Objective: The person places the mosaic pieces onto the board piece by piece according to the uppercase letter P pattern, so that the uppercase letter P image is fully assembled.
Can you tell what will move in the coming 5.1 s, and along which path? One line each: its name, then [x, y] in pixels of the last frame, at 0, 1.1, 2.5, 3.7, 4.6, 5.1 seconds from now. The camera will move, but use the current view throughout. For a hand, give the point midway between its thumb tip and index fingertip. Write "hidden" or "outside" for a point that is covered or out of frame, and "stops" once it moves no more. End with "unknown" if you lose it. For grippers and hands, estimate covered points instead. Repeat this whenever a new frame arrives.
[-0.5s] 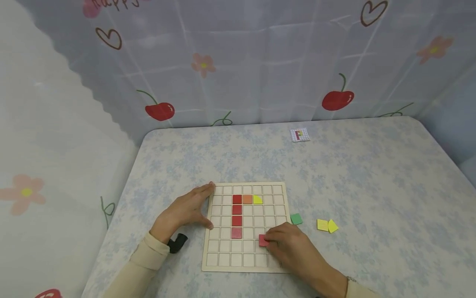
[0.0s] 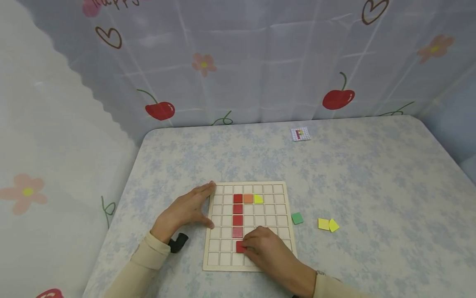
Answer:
green square tile: [297, 219] [297, 219] [303, 220] [267, 221] [248, 220] [247, 220]
right hand: [244, 249] [244, 244] [306, 222] [270, 224] [250, 225] [252, 223]

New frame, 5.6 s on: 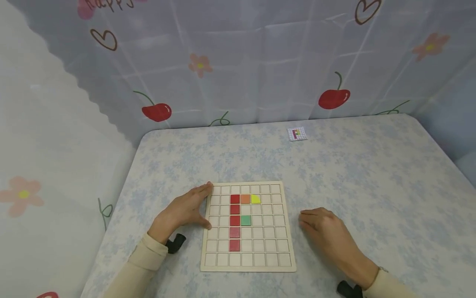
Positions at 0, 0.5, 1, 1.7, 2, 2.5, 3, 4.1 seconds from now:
yellow quarter-circle tile: [331, 225] [331, 225] [332, 225] [337, 225] [333, 223] [279, 220] [258, 219] [256, 220]
right hand: [300, 221] [329, 229] [333, 228] [335, 228] [330, 227] [278, 222] [256, 222] [275, 221]

